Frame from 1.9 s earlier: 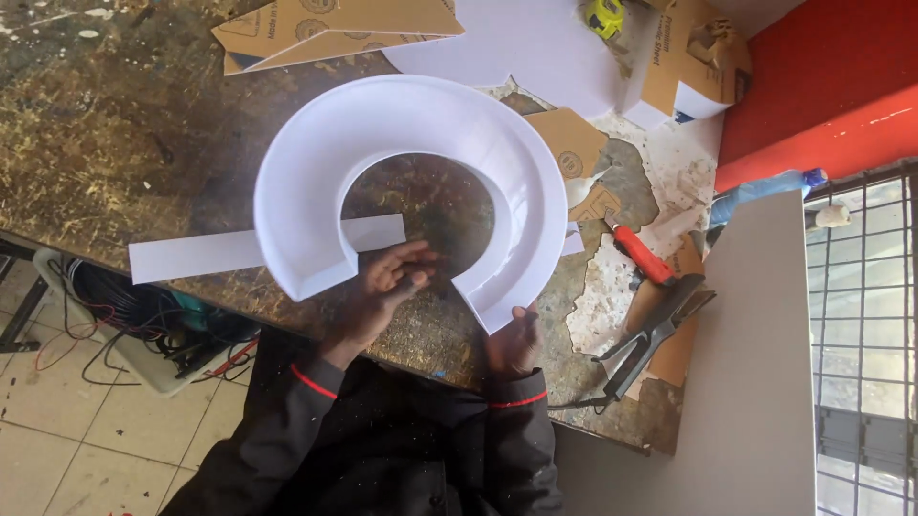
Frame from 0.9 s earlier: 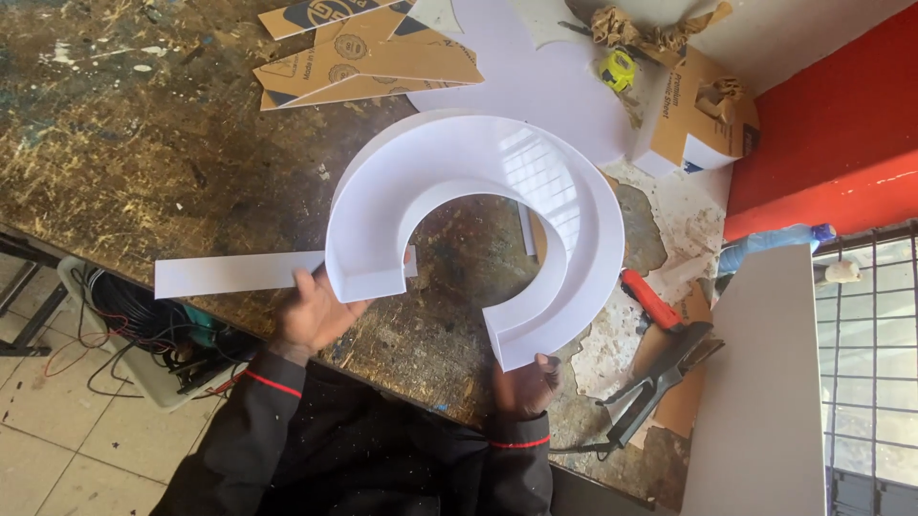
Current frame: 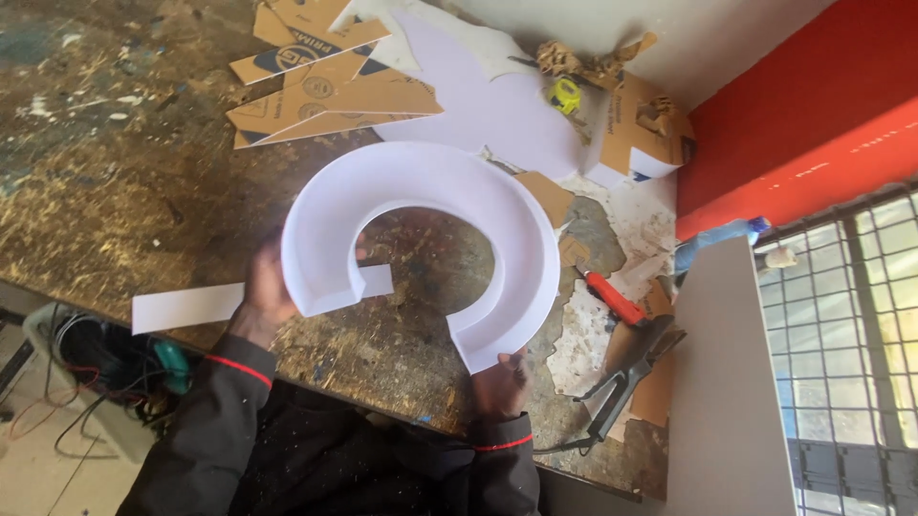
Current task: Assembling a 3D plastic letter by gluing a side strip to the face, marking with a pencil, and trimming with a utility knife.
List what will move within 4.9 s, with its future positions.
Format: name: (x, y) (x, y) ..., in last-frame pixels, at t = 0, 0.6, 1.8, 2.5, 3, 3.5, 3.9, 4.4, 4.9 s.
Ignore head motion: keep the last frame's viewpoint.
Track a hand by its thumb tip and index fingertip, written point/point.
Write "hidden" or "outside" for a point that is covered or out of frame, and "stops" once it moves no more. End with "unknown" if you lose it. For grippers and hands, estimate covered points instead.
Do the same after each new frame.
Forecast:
white plastic 3D letter C: (425, 178) (422, 212) (349, 268) (317, 311) (311, 315) (310, 323) (313, 318) (327, 315) (330, 313)
yellow and grey utility knife: hidden hidden (523, 293) (523, 293) (523, 293) (523, 293) (523, 293) (531, 296) (556, 304)
left hand: (289, 222)/(329, 218) (300, 234)/(335, 199) (424, 224)/(420, 236) (441, 271)/(439, 266) (435, 265)/(421, 270) (416, 257)/(417, 276) (414, 259)/(416, 278) (412, 270)/(419, 282) (411, 269)/(423, 279)
right hand: (501, 352)/(510, 310) (528, 348)/(528, 315) (515, 351)/(508, 313) (491, 353)/(474, 295) (479, 336)/(466, 304) (483, 332)/(466, 306) (519, 314)/(522, 298) (516, 323)/(527, 325) (544, 331)/(550, 331)

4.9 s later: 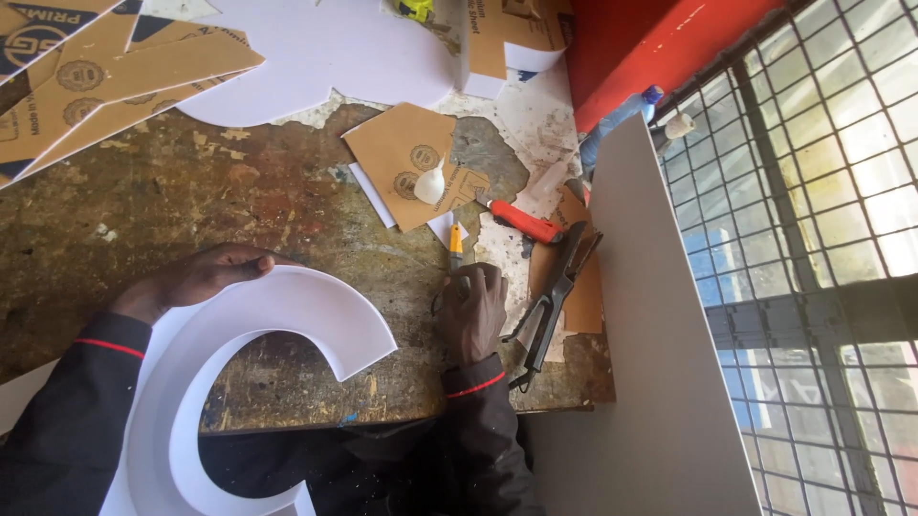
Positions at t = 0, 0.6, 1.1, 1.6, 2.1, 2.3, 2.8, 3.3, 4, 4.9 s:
white plastic 3D letter C: (186, 351) (160, 362) (181, 318) (236, 270) (233, 250) (326, 210) (279, 215) (237, 220) (237, 218) (211, 215)
long white plastic strip: (21, 396) (21, 396) (21, 396) (24, 331) (206, 123) (322, 107) (422, 136) stops
left hand: (270, 268)/(299, 270) (272, 256)/(297, 271) (182, 249)/(199, 237) (203, 317)/(208, 267) (305, 144)/(333, 90) (412, 127)/(435, 76) (268, 247)/(291, 204) (195, 283)/(197, 257) (374, 284)/(371, 243) (295, 272)/(324, 257)
right hand: (450, 282)/(456, 281) (372, 308)/(352, 281) (441, 291)/(424, 266) (484, 308)/(468, 282) (433, 311)/(431, 280) (431, 303)/(436, 275) (440, 294)/(440, 268) (450, 287)/(432, 252) (399, 327)/(443, 250) (345, 422)/(326, 384)

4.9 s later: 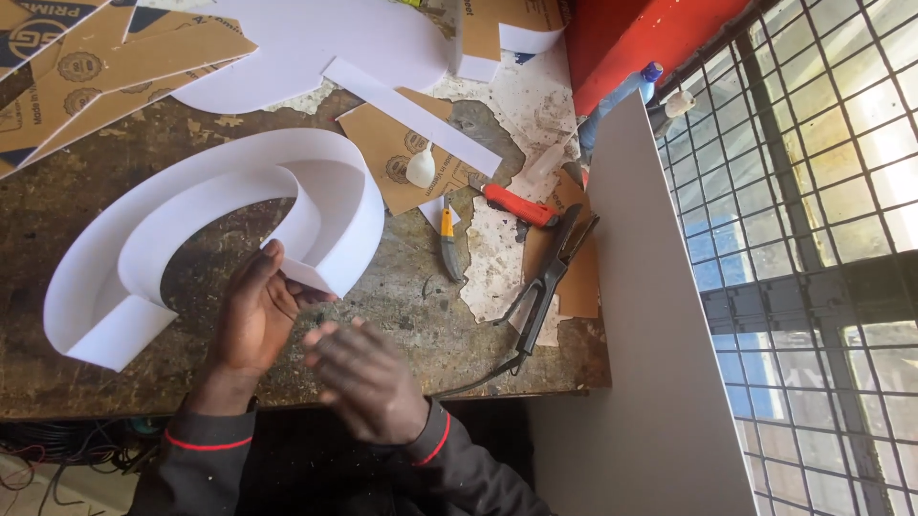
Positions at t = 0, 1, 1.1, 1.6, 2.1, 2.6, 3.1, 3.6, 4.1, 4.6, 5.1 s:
white plastic 3D letter C: (186, 189) (189, 177) (191, 178) (191, 181) (191, 181) (191, 181) (237, 176) (177, 183) stops
flat metal file: hidden outside outside outside outside outside (288, 293) (247, 300) stops
left hand: (274, 248)/(307, 235) (315, 241)/(327, 231) (328, 246)/(336, 235) (290, 324)/(315, 295) (87, 243)/(79, 202) (78, 223)/(76, 226) (237, 337)/(235, 341) (275, 308)/(268, 309) (262, 296)/(260, 294) (253, 297)/(261, 294) (251, 303)/(263, 299)
right hand: (323, 395)/(305, 359) (334, 304)/(397, 248) (337, 282)/(382, 226) (403, 254)/(398, 242) (338, 299)/(334, 292) (224, 358)/(226, 303) (327, 332)/(332, 306) (274, 336)/(272, 304) (277, 332)/(279, 296) (274, 338)/(271, 308) (269, 329)/(272, 304)

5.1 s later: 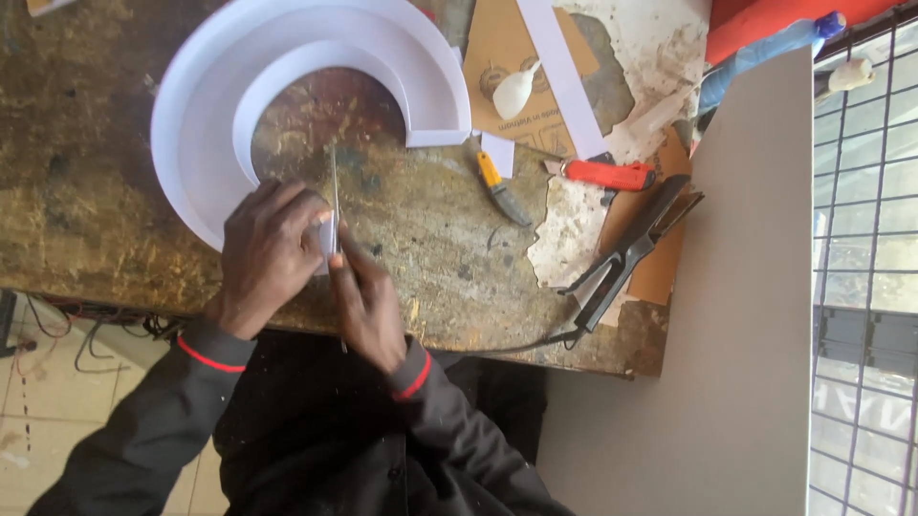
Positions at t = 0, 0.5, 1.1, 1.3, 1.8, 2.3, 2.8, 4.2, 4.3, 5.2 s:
white plastic 3D letter C: (247, 54) (250, 44) (260, 52) (256, 48) (253, 45) (252, 33) outside outside outside outside
flat metal file: (337, 229) (337, 245) (339, 247) (336, 230) (346, 276) (353, 247) (326, 214) (297, 205) (281, 260) (309, 273)
left hand: (310, 219)/(324, 217) (307, 229)/(320, 220) (306, 229)/(324, 224) (308, 223)/(323, 217) (317, 220)/(325, 213) (314, 212)/(327, 209) (290, 220)/(316, 206) (273, 216)/(300, 195) (265, 205)/(288, 194) (286, 204)/(310, 197)
right hand: (334, 257)/(335, 226) (335, 279)/(324, 233) (335, 283)/(336, 246) (339, 260)/(338, 225) (343, 307)/(345, 264) (363, 305)/(364, 262) (341, 296)/(350, 239) (332, 277)/(332, 224) (324, 336)/(320, 280) (337, 342)/(335, 292)

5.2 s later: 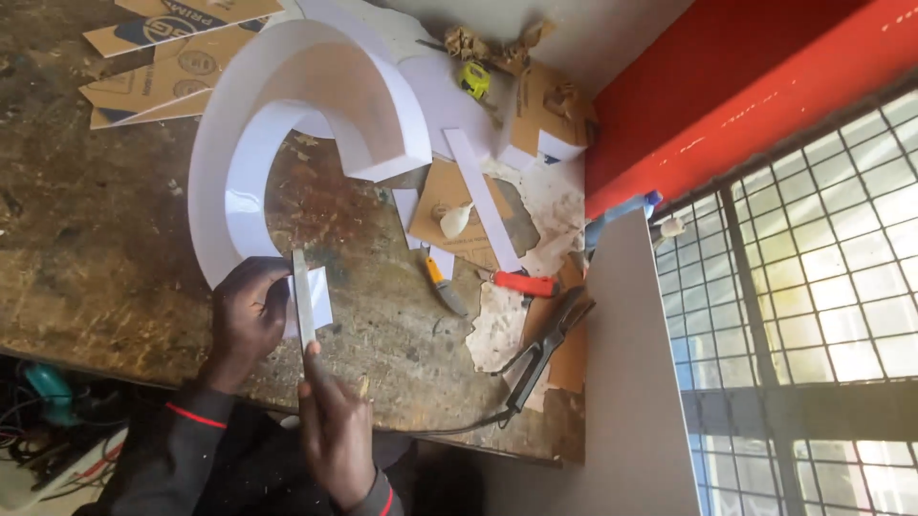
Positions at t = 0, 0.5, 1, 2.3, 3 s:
white plastic 3D letter C: (261, 83) (259, 75) (250, 76) (241, 85) (262, 106)
flat metal file: (304, 312) (303, 278) (315, 261) (267, 277) (269, 300)
left hand: (278, 277)/(299, 272) (273, 274)/(292, 264) (277, 268)/(304, 263) (260, 294)/(280, 295) (273, 300)/(277, 296)
right hand: (306, 388)/(313, 342) (305, 360)/(308, 312) (317, 327)/(320, 288) (279, 355)/(274, 308) (283, 375)/(278, 330)

